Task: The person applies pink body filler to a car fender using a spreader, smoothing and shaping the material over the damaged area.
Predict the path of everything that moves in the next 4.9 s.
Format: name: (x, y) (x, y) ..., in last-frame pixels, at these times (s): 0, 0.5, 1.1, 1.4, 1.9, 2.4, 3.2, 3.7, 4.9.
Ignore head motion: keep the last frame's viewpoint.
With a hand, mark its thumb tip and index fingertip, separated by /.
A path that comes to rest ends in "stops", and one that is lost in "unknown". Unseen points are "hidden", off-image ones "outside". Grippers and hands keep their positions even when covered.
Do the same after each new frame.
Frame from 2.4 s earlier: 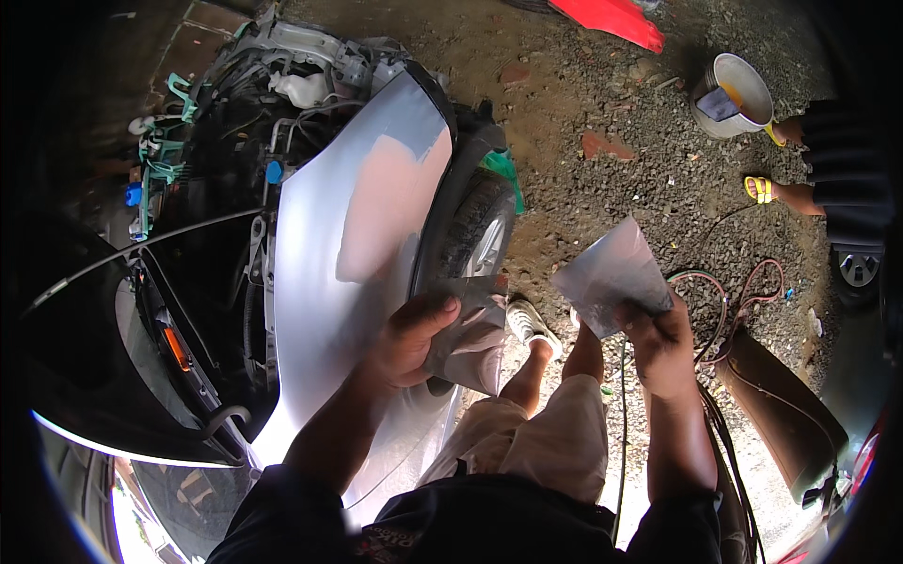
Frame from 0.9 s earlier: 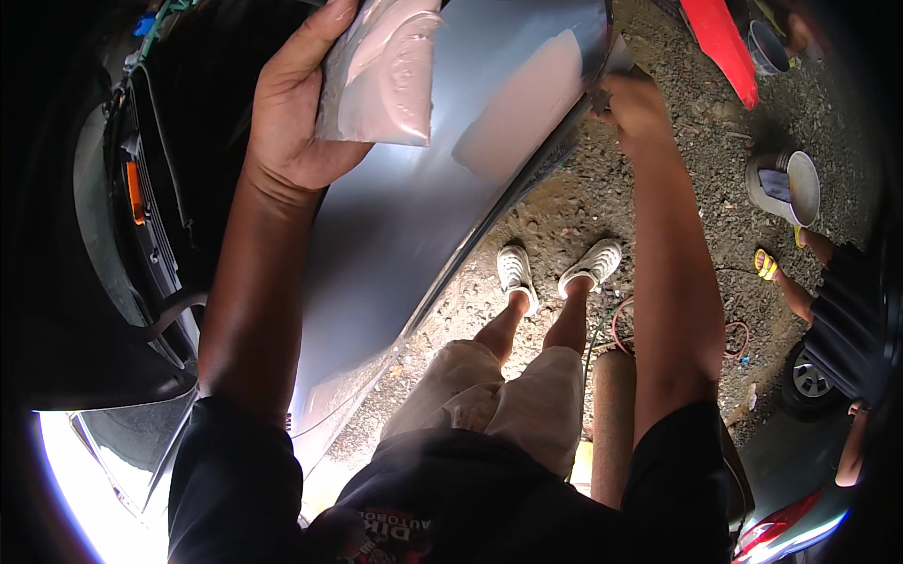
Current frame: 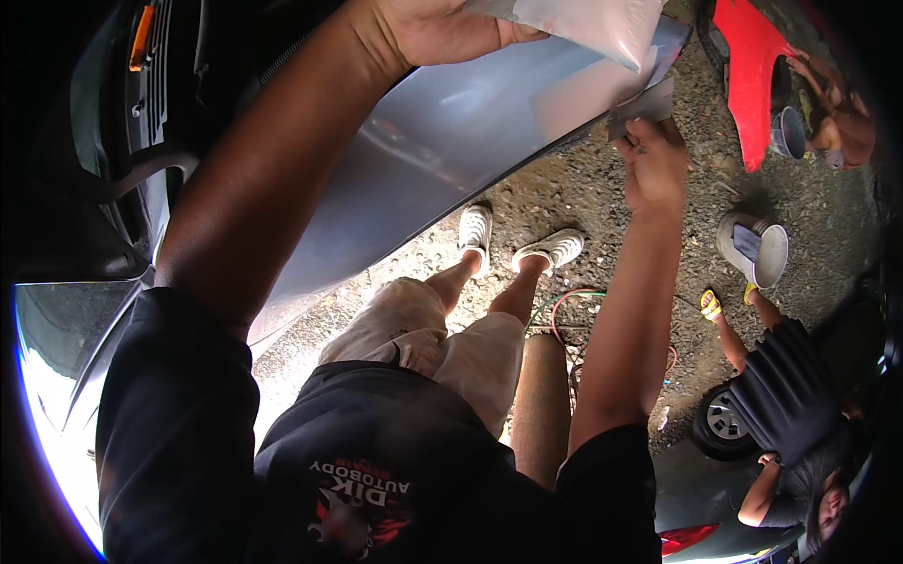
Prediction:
metal plate loaded with pink filler: (593, 20) (594, 23) (597, 36) (532, 22) (565, 123) (549, 205) (336, 176) (323, 178) (324, 164)
thin metal filler spreader: (643, 107) (626, 119) (592, 135) (556, 165) (624, 335) (583, 232) (655, 89) (644, 77) (486, 185)
left hand: outside outside outside outside (587, 52)/(588, 56) (542, 72)/(616, 125) (283, 102)/(384, 96) (273, 101)/(367, 93) (288, 79)/(385, 75)
right hand: (632, 116)/(636, 98) (609, 130)/(615, 106) (566, 157)/(592, 121) (546, 199)/(555, 156) (577, 355)/(651, 339) (564, 261)/(614, 214) (651, 101)/(663, 78) (633, 100)/(649, 75) (475, 230)/(510, 177)

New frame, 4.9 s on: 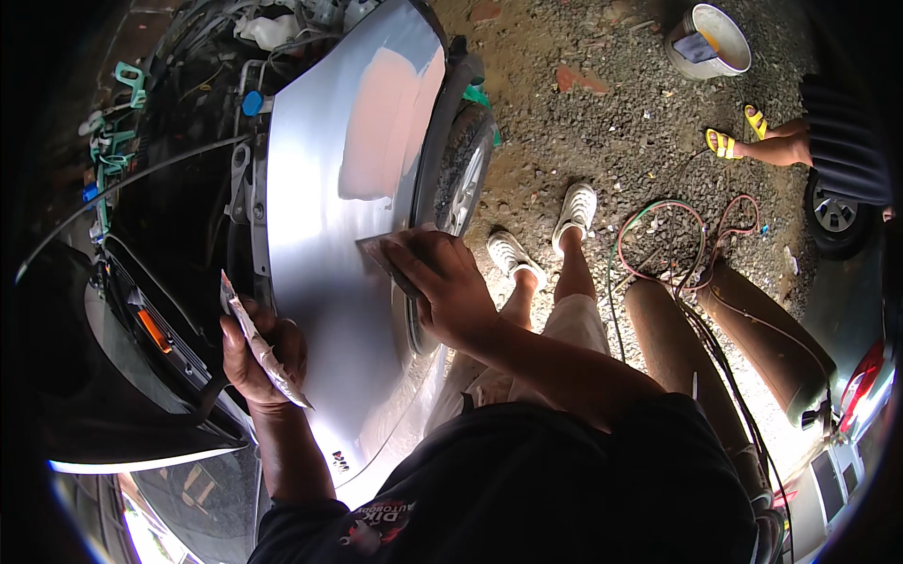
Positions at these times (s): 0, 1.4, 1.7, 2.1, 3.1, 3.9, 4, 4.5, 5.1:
metal plate loaded with pink filler: (261, 345) (278, 362) (282, 349) (313, 314) (293, 366) (349, 351) (328, 332) (247, 301) (235, 316)
thin metal filler spreader: (391, 258) (392, 200) (424, 288) (386, 410) (447, 71) (575, 226) (568, 208) (503, 66) (463, 67)
left hand: (219, 325)/(244, 292) (235, 352)/(260, 318) (238, 337)/(268, 307) (268, 317)/(294, 250) (251, 356)/(282, 333) (307, 345)/(337, 295) (284, 323)/(311, 271) (214, 279)/(235, 243) (201, 279)/(219, 279)
right hand: (422, 287)/(392, 242) (422, 227)/(395, 182) (447, 307)/(416, 267) (404, 446)/(372, 436) (456, 94)/(448, 58) (594, 242)/(576, 207) (587, 216)/(569, 189) (508, 77)/(504, 59) (466, 78)/(454, 62)

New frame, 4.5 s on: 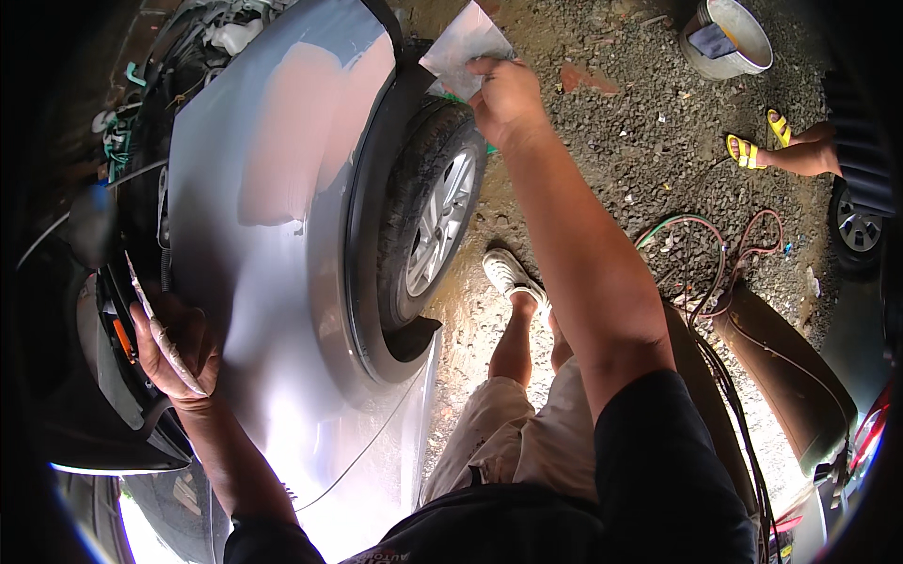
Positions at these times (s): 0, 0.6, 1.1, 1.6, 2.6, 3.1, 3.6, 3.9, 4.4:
metal plate loaded with pink filler: (161, 336) (151, 351) (149, 342) (151, 341) (156, 342) (169, 326) (294, 342) (346, 354) (263, 346)
thin metal filler spreader: (466, 51) (417, 57) (409, 67) (399, 85) (382, 125) (372, 258) (421, 494) (448, 513) (395, 445)
left hand: (134, 312)/(145, 278) (123, 312)/(133, 314) (125, 309)/(132, 289) (129, 310)/(137, 303) (132, 306)/(139, 291) (136, 306)/(160, 298) (235, 334)/(265, 261) (283, 347)/(323, 249) (191, 339)/(229, 271)
right hand: (471, 63)/(469, 44) (420, 69)/(408, 52) (417, 78)/(408, 70) (404, 87)/(389, 73) (388, 141)/(366, 119) (394, 277)/(366, 246) (447, 504)/(399, 506) (471, 529)/(430, 525) (426, 456)/(385, 444)

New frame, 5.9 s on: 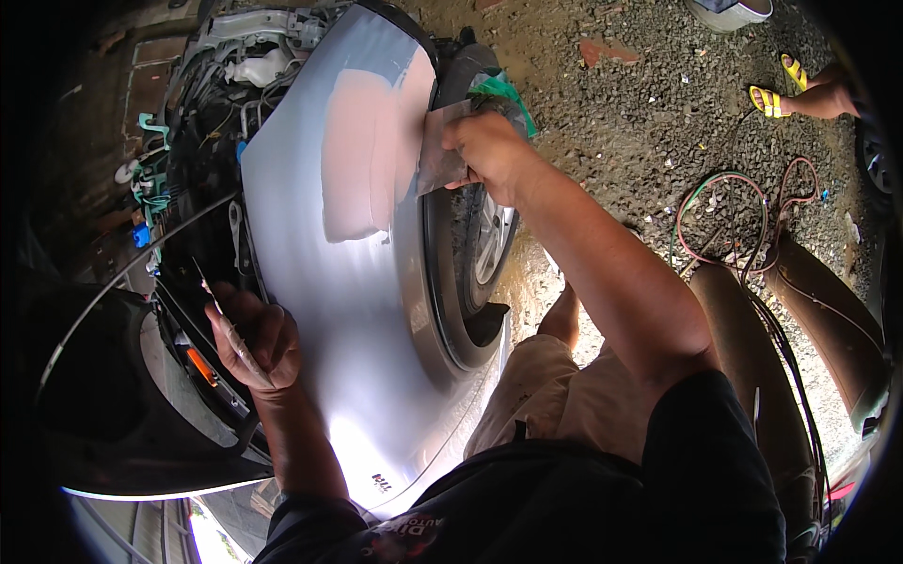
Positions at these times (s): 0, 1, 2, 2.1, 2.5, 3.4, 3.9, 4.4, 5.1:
metal plate loaded with pink filler: (233, 336) (231, 335) (229, 336) (229, 338) (231, 336) (376, 234) (349, 276) (439, 296) (452, 260)
thin metal filler spreader: (444, 147) (446, 125) (451, 105) (449, 103) (451, 96) (464, 346) (468, 265) (629, 130) (694, 186)
left hand: (208, 310)/(214, 284) (206, 312)/(213, 288) (206, 313)/(212, 286) (205, 313)/(211, 287) (206, 314)/(211, 283) (297, 222)/(356, 149) (290, 265)/(339, 188) (389, 275)/(448, 212) (409, 232)/(461, 171)
right hand: (439, 137)/(433, 140) (450, 111)/(443, 112) (458, 89)/(452, 89) (455, 86)/(446, 87) (457, 77)/(449, 79) (481, 350)/(424, 349) (523, 306)/(454, 285) (681, 193)/(660, 72) (714, 251)/(716, 149)

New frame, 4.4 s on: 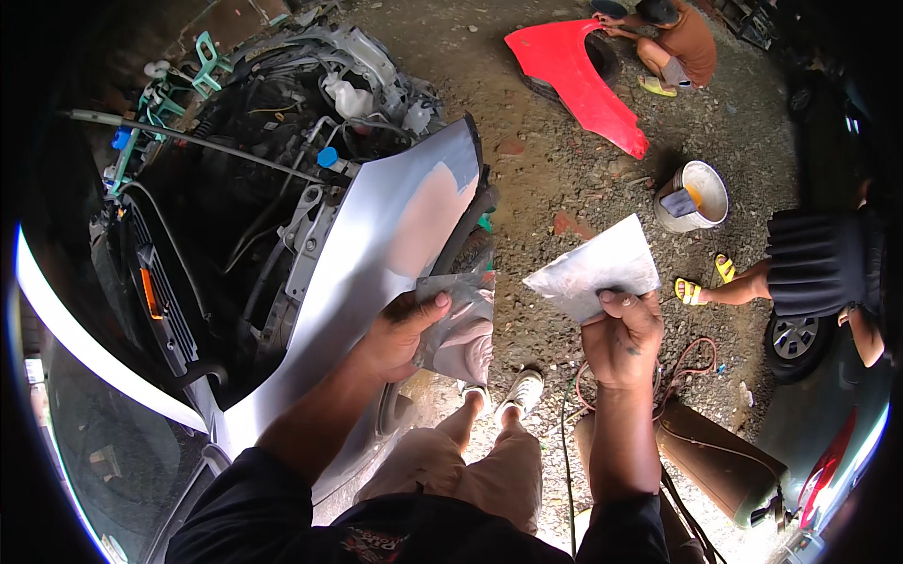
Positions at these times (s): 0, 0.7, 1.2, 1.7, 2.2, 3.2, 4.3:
metal plate loaded with pink filler: (459, 324) (477, 306) (527, 340) (558, 283) (536, 309) (554, 334) (572, 312)
thin metal filler spreader: (595, 269) (612, 306) (655, 260) (582, 360) (652, 316) (673, 318) (591, 378)
left hand: (446, 295)/(479, 281) (473, 277)/(497, 263) (523, 302)/(539, 306) (542, 262)/(570, 247) (531, 283)/(555, 267) (549, 307)/(567, 297) (550, 285)/(574, 266)
right hand: (609, 296)/(616, 250) (617, 337)/(628, 292) (668, 294)/(671, 251) (562, 382)/(573, 363) (655, 348)/(662, 307) (671, 346)/(676, 316) (588, 376)/(584, 341)

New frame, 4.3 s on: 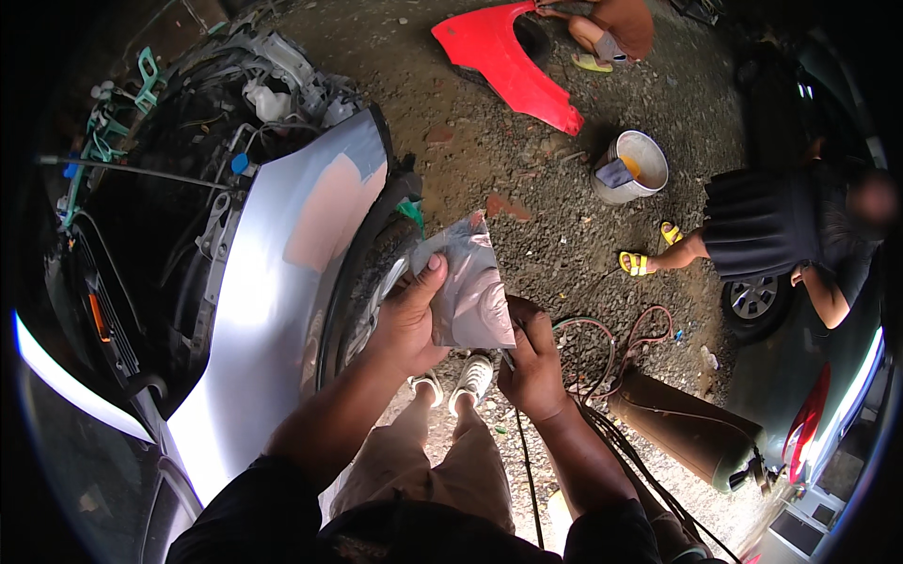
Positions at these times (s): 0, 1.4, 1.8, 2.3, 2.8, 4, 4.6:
metal plate loaded with pink filler: (467, 286) (458, 339) (361, 303) (191, 374) (187, 385) (185, 367) (185, 361)
thin metal filler spreader: (508, 355) (504, 357) (461, 387) (421, 172) (402, 164) (378, 200) (362, 223)
left hand: (436, 260)/(468, 239) (453, 319)/(451, 317) (328, 283)/(355, 274) (160, 365)/(175, 335) (154, 376)/(169, 344) (153, 358)/(166, 329) (155, 354)/(170, 328)
right hand: (507, 354)/(493, 317) (511, 378)/(487, 345) (475, 387)/(456, 357) (421, 183)/(419, 175) (398, 175)/(396, 171) (371, 215)/(371, 193) (358, 240)/(354, 217)

